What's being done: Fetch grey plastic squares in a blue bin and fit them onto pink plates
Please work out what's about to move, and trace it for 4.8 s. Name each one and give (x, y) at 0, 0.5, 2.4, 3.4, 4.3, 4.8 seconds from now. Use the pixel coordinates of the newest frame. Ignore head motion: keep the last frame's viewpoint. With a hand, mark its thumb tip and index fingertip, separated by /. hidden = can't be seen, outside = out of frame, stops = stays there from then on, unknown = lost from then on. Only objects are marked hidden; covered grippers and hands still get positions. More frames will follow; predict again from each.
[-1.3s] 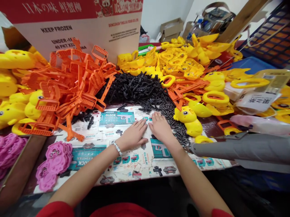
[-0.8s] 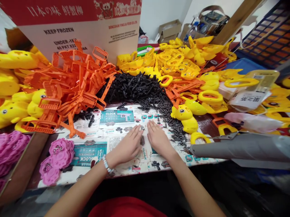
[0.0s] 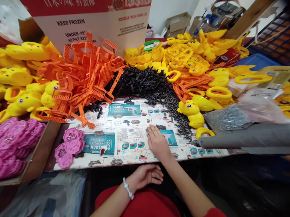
left hand: (156, 165)/(160, 171) (161, 162)/(165, 162) (150, 163)/(155, 160) (145, 159)/(143, 159) (146, 160)/(145, 159) (134, 153)/(140, 152)
right hand: (149, 136)/(147, 128) (155, 147)/(152, 141) (147, 148)/(137, 148) (143, 149)/(139, 148) (144, 145)/(136, 146) (139, 142)/(129, 143)

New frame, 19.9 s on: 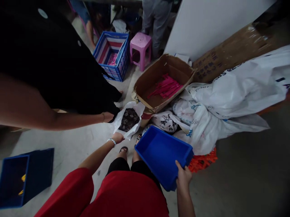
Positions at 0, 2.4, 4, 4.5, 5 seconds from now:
shallow blue plastic bin: (164, 156) (148, 146) (150, 142) stops
left hand: (125, 139)/(121, 139) (131, 120)/(134, 113) unknown
right hand: (176, 160)/(177, 161) (152, 151)/(153, 153) unknown

